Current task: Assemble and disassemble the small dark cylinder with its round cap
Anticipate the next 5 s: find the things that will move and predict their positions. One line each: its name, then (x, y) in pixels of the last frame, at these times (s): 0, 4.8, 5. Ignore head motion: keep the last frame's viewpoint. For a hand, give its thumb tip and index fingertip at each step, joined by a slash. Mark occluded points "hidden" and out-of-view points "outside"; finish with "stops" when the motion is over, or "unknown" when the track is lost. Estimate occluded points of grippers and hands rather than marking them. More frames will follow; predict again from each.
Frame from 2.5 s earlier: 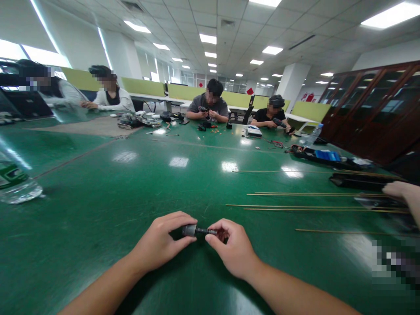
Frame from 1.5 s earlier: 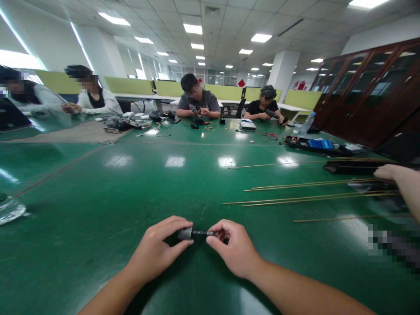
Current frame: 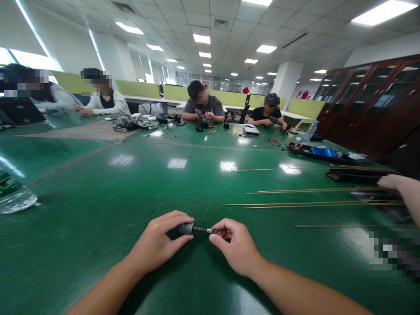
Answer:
right hand: (212, 236)/(212, 233) (200, 274)/(193, 266) (203, 262)/(197, 257)

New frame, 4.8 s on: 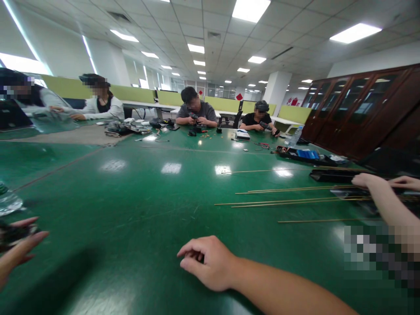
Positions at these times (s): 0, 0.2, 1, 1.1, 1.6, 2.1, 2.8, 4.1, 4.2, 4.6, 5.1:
right hand: (183, 264)/(177, 258) (187, 253)/(182, 250) (192, 219)/(192, 213) (182, 237)/(187, 216) (185, 241)/(180, 233) stops

